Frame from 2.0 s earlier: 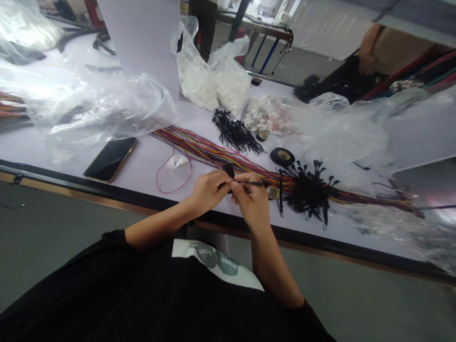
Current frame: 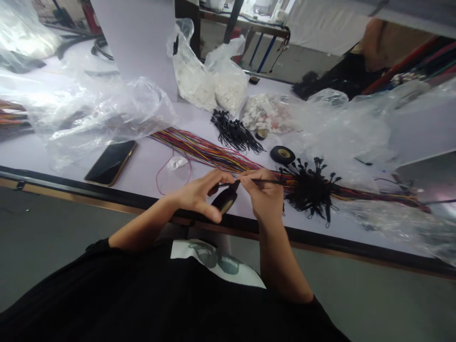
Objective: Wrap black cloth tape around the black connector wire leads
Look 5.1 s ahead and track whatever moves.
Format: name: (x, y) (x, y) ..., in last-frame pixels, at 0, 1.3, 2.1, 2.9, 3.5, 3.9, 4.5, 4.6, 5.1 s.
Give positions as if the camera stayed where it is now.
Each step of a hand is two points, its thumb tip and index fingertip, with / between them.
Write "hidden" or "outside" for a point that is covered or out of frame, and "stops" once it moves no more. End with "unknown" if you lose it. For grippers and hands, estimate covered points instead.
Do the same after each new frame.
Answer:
black cloth tape roll: (224, 200) (221, 202) (223, 161) (229, 176) (225, 163) (223, 171) (223, 183) (231, 205) (224, 175)
left hand: (229, 218)/(231, 184) (226, 233)/(231, 183) (227, 184)/(219, 173) (232, 188)/(224, 182) (228, 188)/(219, 182) (230, 187)/(218, 189) (234, 204)/(226, 168) (235, 224)/(234, 187) (226, 183)/(224, 186)

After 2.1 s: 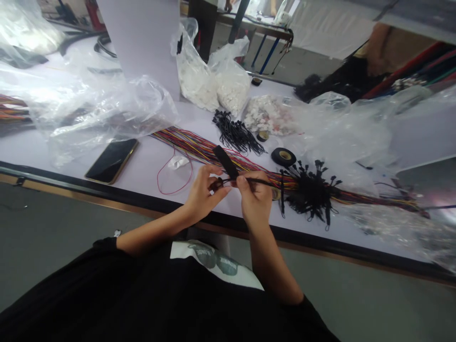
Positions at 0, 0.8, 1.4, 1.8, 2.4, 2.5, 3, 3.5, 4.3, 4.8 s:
black cloth tape roll: (225, 161) (231, 177) (227, 163) (225, 171) (225, 184) (233, 206) (226, 176) (223, 167) (223, 198) (229, 179)
black connector wire lead: (247, 180) (249, 184) (248, 182) (252, 182) (255, 180) (255, 180) (253, 183) (253, 185) (257, 181) (255, 186)
left hand: (229, 185)/(220, 173) (233, 188)/(225, 183) (229, 189)/(220, 183) (231, 188)/(219, 190) (236, 205)/(228, 168) (235, 225)/(235, 188) (227, 183)/(225, 186) (229, 180)/(221, 181) (231, 226)/(226, 179) (231, 188)/(228, 186)
right hand: (236, 176)/(237, 181) (239, 178)/(246, 187) (235, 177)/(240, 182) (237, 177)/(244, 185) (242, 174)/(247, 184) (241, 176)/(246, 184) (234, 180)/(235, 183) (233, 179)/(235, 184) (239, 176)/(241, 184) (235, 180)/(239, 187)

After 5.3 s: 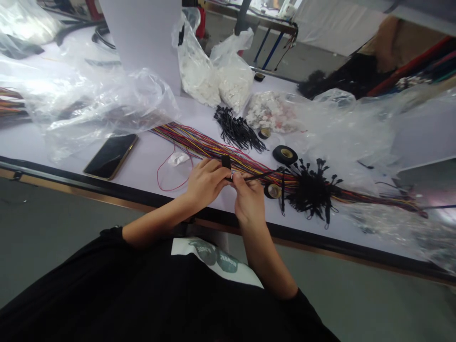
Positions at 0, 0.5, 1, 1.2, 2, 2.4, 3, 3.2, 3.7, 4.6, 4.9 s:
black cloth tape roll: (226, 165) (232, 183) (230, 181) (230, 180) (225, 175) (226, 173) (231, 180) (234, 176) (241, 170) stops
black connector wire lead: (255, 177) (241, 158) (229, 156) (226, 154) (204, 168) (204, 166) (213, 164) (214, 161) (217, 164) (251, 181) (256, 183)
left hand: (229, 177)/(227, 177) (228, 175)/(222, 176) (223, 173)/(218, 175) (220, 173)/(219, 177) (217, 187)/(216, 181) (223, 186)/(216, 192) (219, 188)/(216, 195) (217, 187)/(215, 192) (225, 197)/(220, 201) (225, 188)/(219, 190) (227, 187)/(224, 188)
right hand: (234, 170)/(231, 179) (225, 183)/(222, 172) (223, 179)/(218, 172) (223, 179)/(218, 172) (219, 185)/(216, 179) (221, 184)/(214, 175) (221, 185)/(215, 176) (222, 185)/(216, 176) (240, 180)/(231, 172) (234, 175)/(235, 185) (237, 175)/(238, 186)

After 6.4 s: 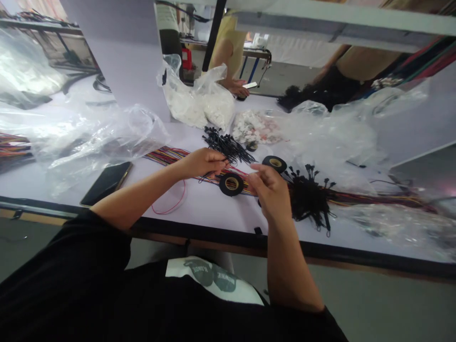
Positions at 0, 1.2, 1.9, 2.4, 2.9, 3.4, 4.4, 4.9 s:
black cloth tape roll: (231, 183) (229, 186) (223, 195) (231, 201) (231, 199) (224, 188) (224, 200) (206, 185)
black connector wire lead: (233, 169) (200, 190) (209, 189) (213, 186) (220, 190) (222, 191) (225, 198) (219, 201)
left hand: (226, 165)/(221, 173) (206, 183)/(204, 187) (212, 192)/(213, 196) (213, 193)/(209, 187) (217, 196)/(215, 195) (220, 193)/(214, 191) (218, 197)/(217, 200) (217, 186)/(220, 196)
right hand: (249, 172)/(248, 168) (227, 195)/(224, 189) (216, 202)/(220, 186) (226, 196)/(221, 197) (218, 196)/(215, 201) (220, 194)/(216, 181) (223, 194)/(220, 195) (220, 196)/(221, 201)

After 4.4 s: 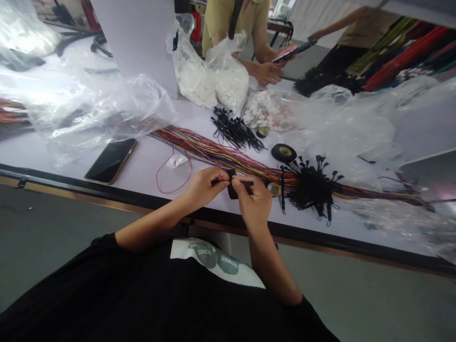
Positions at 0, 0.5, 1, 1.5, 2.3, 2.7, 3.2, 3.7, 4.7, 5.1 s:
black cloth tape roll: (232, 184) (216, 168) (227, 172) (224, 163) (227, 169) (226, 165) (225, 203) (224, 164) (225, 180) (216, 170)
black connector wire lead: (235, 182) (229, 184) (238, 184) (240, 182) (241, 184) (242, 185) (248, 183) (242, 182) stops
left hand: (227, 181)/(226, 183) (230, 169)/(230, 180) (230, 185)/(227, 177) (235, 182)/(220, 156) (228, 180)/(224, 181) (231, 175)/(222, 169) (223, 227)/(230, 193) (231, 181)/(221, 173) (226, 183)/(222, 188) (225, 169)/(225, 175)
right hand: (233, 178)/(230, 179) (231, 179)/(230, 184) (235, 180)/(238, 186) (236, 177)/(235, 181) (236, 179)/(238, 184) (233, 179)/(235, 184) (236, 175)/(240, 185) (233, 179)/(235, 182) (230, 181)/(229, 183) (231, 179)/(231, 184)

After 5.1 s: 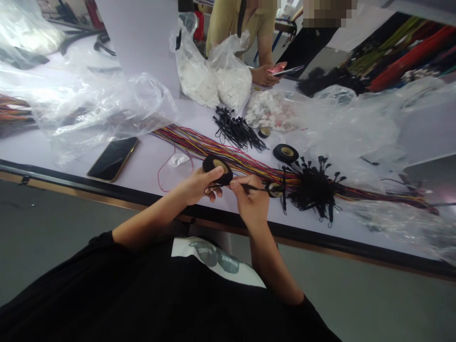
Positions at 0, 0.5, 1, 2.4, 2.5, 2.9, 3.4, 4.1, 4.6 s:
black cloth tape roll: (217, 170) (233, 201) (233, 171) (226, 171) (226, 168) (224, 170) (221, 173) (230, 192) (231, 198)
black connector wire lead: (242, 185) (248, 185) (247, 187) (248, 188) (249, 187) (250, 188) (250, 188) (257, 186) (249, 162)
left hand: (227, 168)/(227, 175) (218, 223)/(227, 193) (228, 187)/(224, 189) (227, 187)/(227, 191) (226, 186)/(227, 188) (226, 189)/(222, 190) (228, 173)/(229, 177) (231, 191)/(231, 189) (228, 181)/(223, 189)
right hand: (232, 179)/(232, 184) (237, 179)/(239, 186) (232, 181)/(233, 184) (230, 185)/(231, 187) (233, 182)/(235, 188) (235, 180)/(237, 188) (235, 181)/(236, 189) (236, 182)/(243, 189) (225, 187)/(226, 180)

